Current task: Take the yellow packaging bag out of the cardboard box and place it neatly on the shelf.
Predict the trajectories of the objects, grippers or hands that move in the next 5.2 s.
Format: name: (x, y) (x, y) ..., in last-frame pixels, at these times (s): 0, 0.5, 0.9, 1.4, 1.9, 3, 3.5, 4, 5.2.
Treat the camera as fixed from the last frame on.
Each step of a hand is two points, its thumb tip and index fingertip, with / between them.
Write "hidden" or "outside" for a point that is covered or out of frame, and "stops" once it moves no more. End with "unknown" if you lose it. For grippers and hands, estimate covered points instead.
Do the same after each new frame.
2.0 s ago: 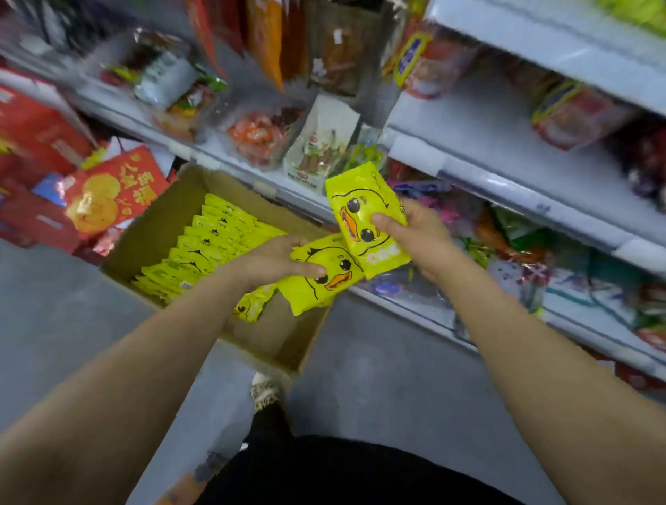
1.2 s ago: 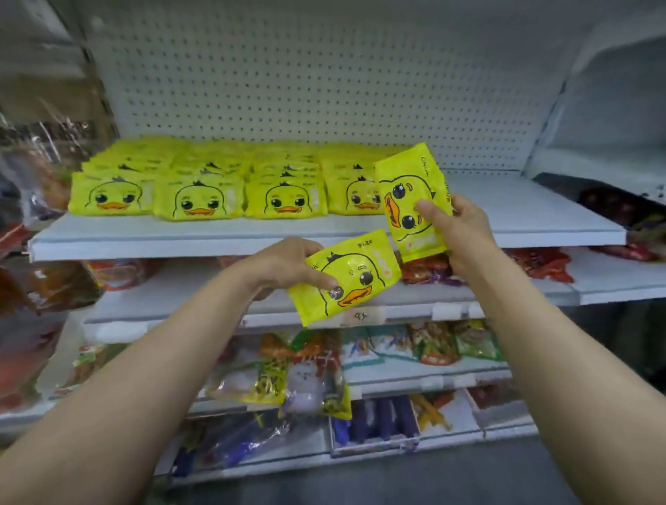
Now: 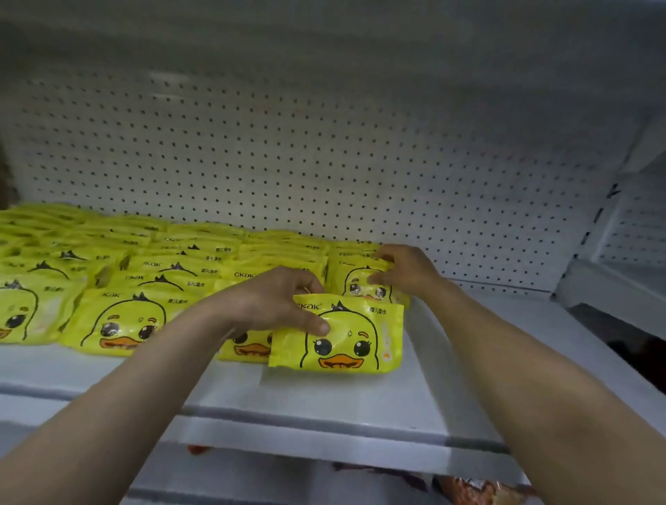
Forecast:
yellow duck-print bag: (368, 281) (369, 261) (369, 261) hidden hidden hidden hidden hidden hidden
yellow duck-print bag: (338, 334) (376, 311) (385, 289) (367, 289) stops
left hand: (331, 330)/(327, 309) (367, 305)/(357, 289) (334, 289)/(318, 263) (328, 311)/(309, 281) (334, 300)/(314, 269) outside unknown
right hand: (365, 285)/(373, 264) (373, 247)/(367, 258) (381, 290)/(382, 271) (365, 284)/(367, 266) (363, 285)/(370, 258) outside unknown

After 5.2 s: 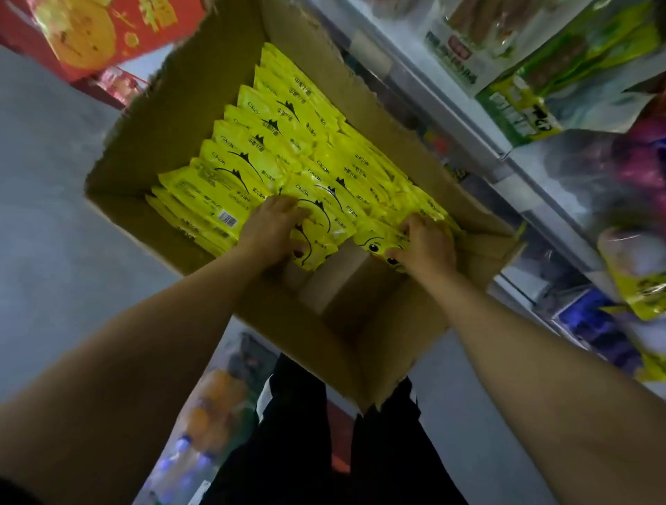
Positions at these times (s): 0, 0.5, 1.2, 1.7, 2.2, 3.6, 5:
yellow duck-print bag: (385, 242) (392, 253) outside hidden hidden hidden hidden
yellow duck-print bag: (304, 237) (304, 249) (501, 372) hidden hidden hidden hidden
left hand: (304, 249)/(307, 211) (296, 242)/(295, 229) (527, 333)/(495, 309) outside unknown
right hand: (387, 254)/(402, 233) (393, 242)/(404, 247) outside unknown

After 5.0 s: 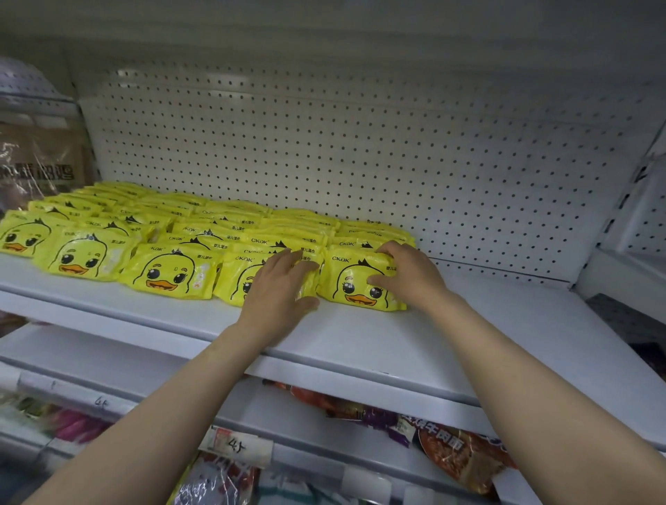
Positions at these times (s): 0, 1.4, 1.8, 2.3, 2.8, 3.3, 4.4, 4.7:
left hand: (315, 303)/(314, 265) outside outside outside outside outside outside outside
right hand: (367, 279)/(377, 251) outside outside outside outside outside outside outside

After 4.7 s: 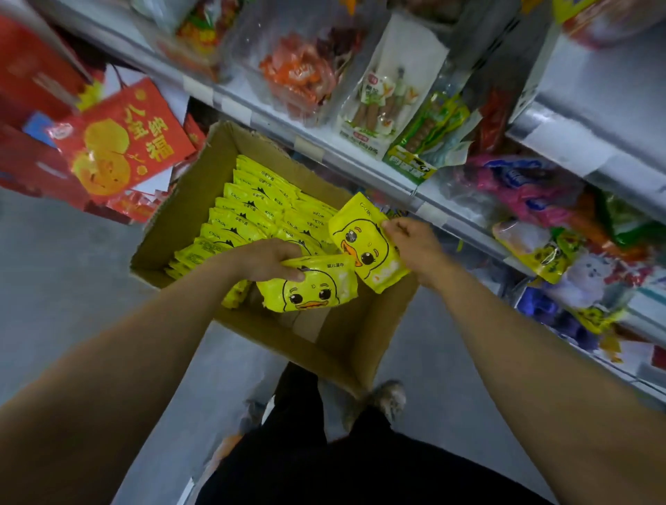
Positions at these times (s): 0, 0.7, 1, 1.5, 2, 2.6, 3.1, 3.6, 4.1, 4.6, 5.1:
yellow duck-print bag: (308, 284) outside outside outside outside outside outside outside hidden hidden hidden
yellow duck-print bag: (368, 242) outside outside hidden hidden hidden hidden outside outside outside outside
left hand: (305, 277)/(296, 274) outside outside outside outside outside outside outside outside outside outside
right hand: (384, 222)/(386, 239) outside outside unknown

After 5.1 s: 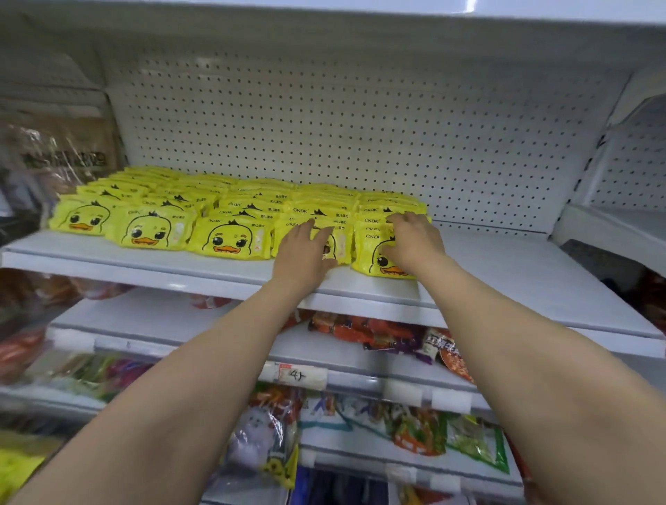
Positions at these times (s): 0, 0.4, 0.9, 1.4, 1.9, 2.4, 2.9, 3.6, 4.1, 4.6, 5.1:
yellow duck-print bag: (387, 253) (400, 258) stops
yellow duck-print bag: hidden hidden outside outside outside outside outside outside outside outside (69, 446)
yellow duck-print bag: hidden hidden (21, 481) (21, 481) (21, 481) (12, 474) (33, 479) (39, 487) (19, 488) outside (102, 391)
left hand: (335, 259)/(327, 224) (207, 262)/(183, 228) outside outside outside outside outside outside outside outside (37, 414)/(33, 415)
right hand: (382, 248)/(391, 221) (238, 241)/(244, 211) outside outside outside outside/(2, 479) outside/(31, 471) outside/(31, 481) outside/(18, 480) outside (81, 378)/(81, 380)

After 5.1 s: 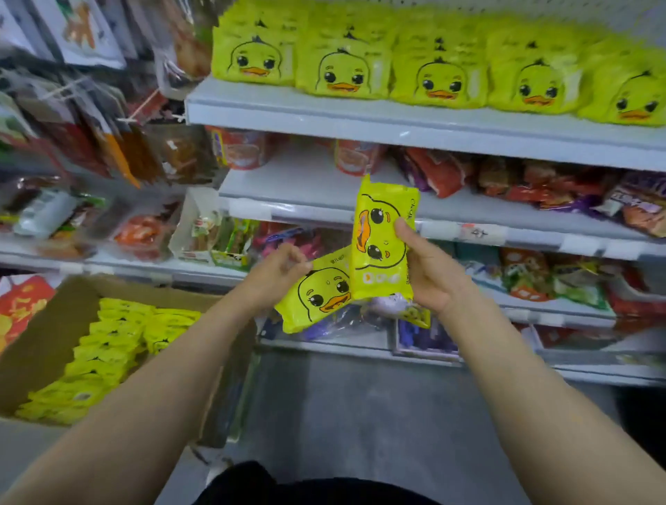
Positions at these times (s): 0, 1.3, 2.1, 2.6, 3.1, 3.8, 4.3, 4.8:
yellow duck-print bag: (316, 293) outside outside (651, 68) (644, 62) (661, 54) outside hidden
yellow duck-print bag: (382, 239) outside outside outside outside outside (647, 73) (625, 70)
left hand: (315, 263)/(307, 265) outside outside (654, 63)/(652, 45) (634, 59)/(645, 35) outside/(660, 20) outside/(647, 41) outside/(635, 49)
right hand: (393, 223)/(366, 230) outside outside outside outside outside outside (649, 70)/(660, 30)

